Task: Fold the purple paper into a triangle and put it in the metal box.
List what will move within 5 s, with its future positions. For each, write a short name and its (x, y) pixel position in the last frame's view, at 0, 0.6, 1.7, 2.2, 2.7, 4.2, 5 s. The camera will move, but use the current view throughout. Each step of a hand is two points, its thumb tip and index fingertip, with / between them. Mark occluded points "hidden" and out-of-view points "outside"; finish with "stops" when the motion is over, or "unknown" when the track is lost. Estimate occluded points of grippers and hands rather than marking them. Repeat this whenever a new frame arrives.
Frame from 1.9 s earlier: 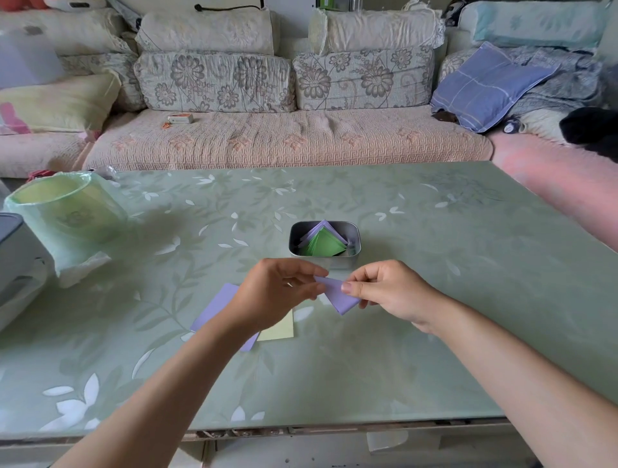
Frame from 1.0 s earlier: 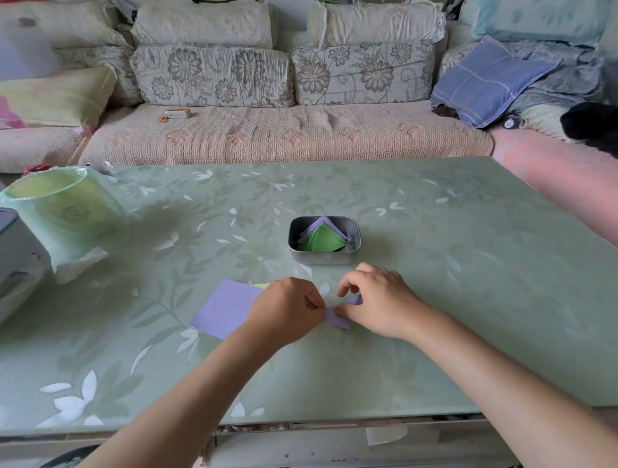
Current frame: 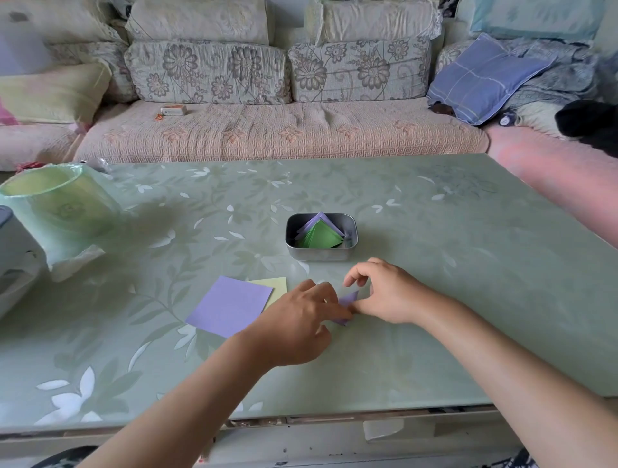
purple paper sheet: (345, 307) (346, 308) (346, 308) (341, 307) (337, 307) (330, 303) (318, 287)
left hand: (320, 326)/(352, 319) (337, 325)/(358, 298) (337, 333)/(348, 334) (347, 321)/(345, 302) (344, 319)/(345, 290) (325, 284)/(330, 291) (309, 273)/(314, 280)
right hand: (346, 306)/(345, 286) (363, 285)/(353, 287) (361, 288)/(355, 289) (361, 286)/(348, 288) (346, 299)/(353, 295) (341, 286)/(343, 289) (336, 278)/(340, 282)

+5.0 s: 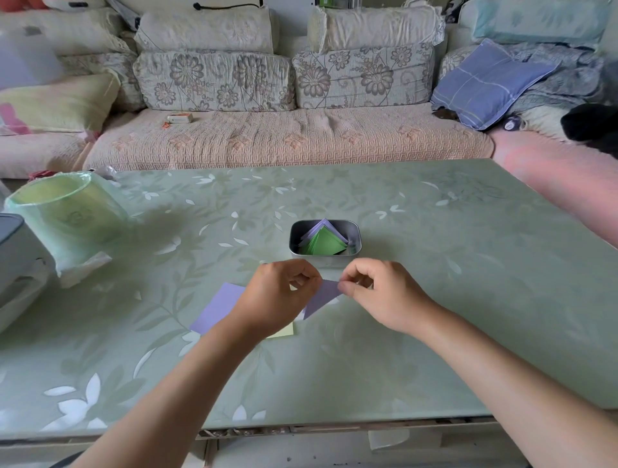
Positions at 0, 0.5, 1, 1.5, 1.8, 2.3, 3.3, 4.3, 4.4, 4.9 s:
purple paper sheet: (322, 294) (324, 301) (327, 286) (334, 290) (339, 296) (349, 281) (336, 293) (322, 271) (324, 266) (330, 244)
left hand: (313, 280)/(317, 287) (331, 292)/(324, 301) (305, 273)/(313, 270) (326, 279)/(329, 285) (332, 285)/(335, 289) (309, 287)/(309, 296) (328, 276)/(331, 283) (311, 265)/(312, 267) (311, 261)/(312, 262) (304, 252)/(291, 233)
right hand: (340, 286)/(344, 289) (337, 291)/(340, 295) (350, 278)/(353, 284) (341, 281)/(342, 285) (338, 277)/(339, 285) (357, 258)/(357, 272) (342, 279)/(342, 286) (325, 269)/(326, 266) (325, 263)/(325, 264) (337, 241)/(335, 238)

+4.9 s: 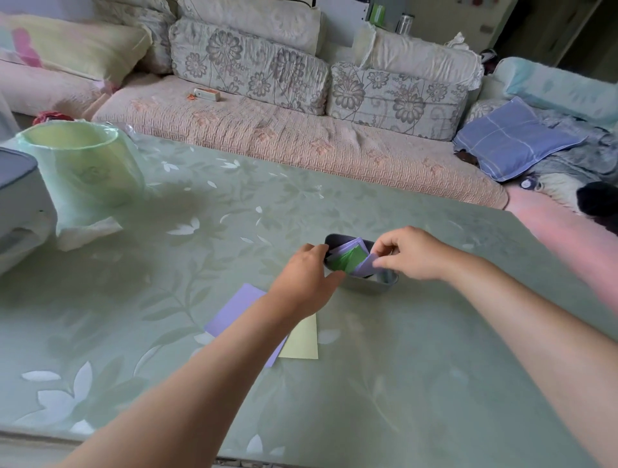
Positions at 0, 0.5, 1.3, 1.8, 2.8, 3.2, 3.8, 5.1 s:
purple paper sheet: (367, 266) (354, 268) stops
purple paper sheet: (239, 313) (239, 313) (239, 313) (255, 327) (317, 307) (332, 309) (360, 316) (369, 315)
left hand: (339, 269)/(326, 245) (335, 272)/(327, 257) (281, 324)/(278, 265) (260, 358)/(262, 278) (302, 281)/(302, 284) (315, 279)/(317, 282) (342, 300)/(347, 309) (359, 296)/(360, 284)
right hand: (374, 264)/(374, 262) (350, 258)/(362, 262) (287, 306)/(292, 281) (264, 339)/(284, 309) (339, 309)/(337, 290) (376, 329)/(348, 302) (367, 319)/(376, 330) (372, 303)/(372, 308)

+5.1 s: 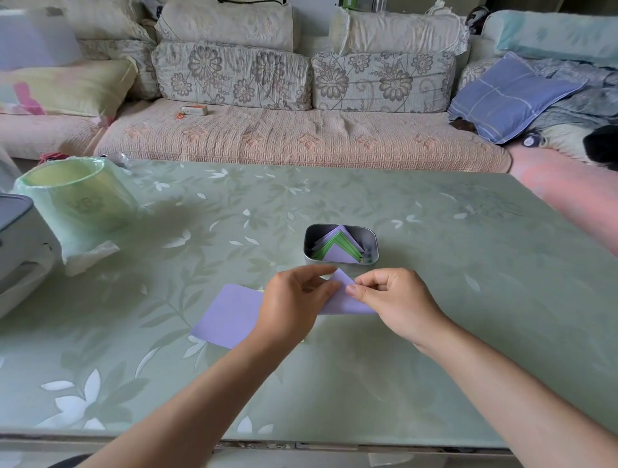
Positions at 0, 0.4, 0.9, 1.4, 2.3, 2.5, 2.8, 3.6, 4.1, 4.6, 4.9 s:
purple paper sheet: (340, 296) (341, 300) (346, 313) (343, 317) (342, 319) (341, 319) (342, 319) (340, 324) (341, 324) (353, 322) (357, 323)
left hand: (334, 280)/(335, 268) (336, 278)/(343, 273) (340, 288)/(350, 292) (336, 320)/(343, 329) (344, 367)/(340, 340) (345, 369)/(342, 345) (347, 368)/(355, 331) (322, 364)/(310, 348) (326, 357)/(317, 331) (357, 371)/(361, 331) (371, 371)/(364, 329)
right hand: (348, 285)/(348, 289) (351, 284)/(352, 292) (344, 291)/(352, 307) (338, 294)/(349, 309) (341, 320)/(335, 313) (347, 329)/(340, 323) (365, 341)/(364, 350) (369, 357)/(360, 355) (364, 359)/(349, 344) (374, 350)/(360, 345) (396, 346)/(377, 334)

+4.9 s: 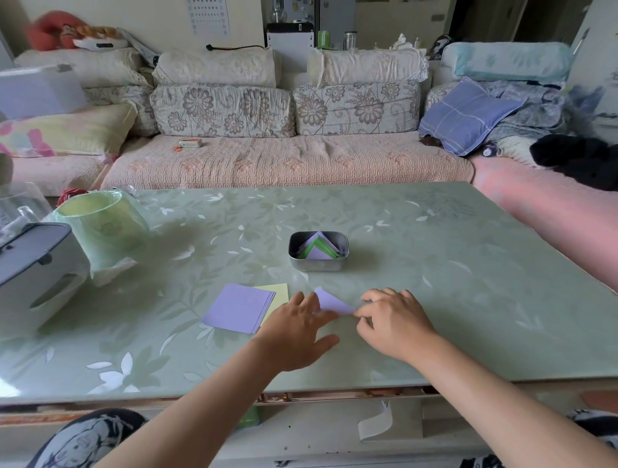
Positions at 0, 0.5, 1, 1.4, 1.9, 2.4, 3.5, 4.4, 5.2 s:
purple paper sheet: (331, 303) (331, 308) (324, 303) (325, 293) (325, 289) (323, 295) (310, 284) (319, 285) (316, 290)
left hand: (341, 333)/(337, 308) (325, 319)/(330, 296) (327, 314)/(328, 277) (318, 311)/(326, 267) (314, 284)/(320, 282) (318, 284)/(319, 289) (300, 274)/(303, 278) (292, 280)/(296, 282) (312, 278)/(312, 286)
right hand: (362, 317)/(349, 312) (358, 308)/(353, 300) (333, 304)/(338, 300) (336, 288)/(337, 278) (329, 282)/(329, 282) (326, 284)/(329, 287) (335, 273)/(336, 267) (334, 274)/(335, 280) (332, 277)/(332, 284)

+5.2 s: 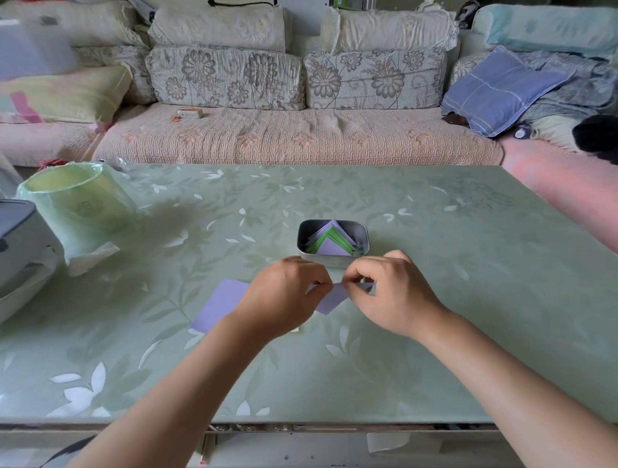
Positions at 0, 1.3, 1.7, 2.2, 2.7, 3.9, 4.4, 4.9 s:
purple paper sheet: (331, 296) (326, 275) (331, 273) (335, 277) (342, 290) (342, 318) (344, 320) (350, 317)
left hand: (327, 282)/(326, 291) (320, 280)/(323, 279) (321, 289)/(333, 283) (335, 272)/(335, 284) (334, 284)/(334, 260) (326, 310)/(331, 307) (325, 314)/(343, 319) (331, 334)/(356, 323)
right hand: (351, 281)/(352, 290) (348, 290)/(340, 279) (346, 273)/(351, 282) (342, 272)/(344, 268) (346, 284)/(349, 290) (340, 309)/(344, 308) (332, 312)/(343, 305) (348, 315)/(352, 302)

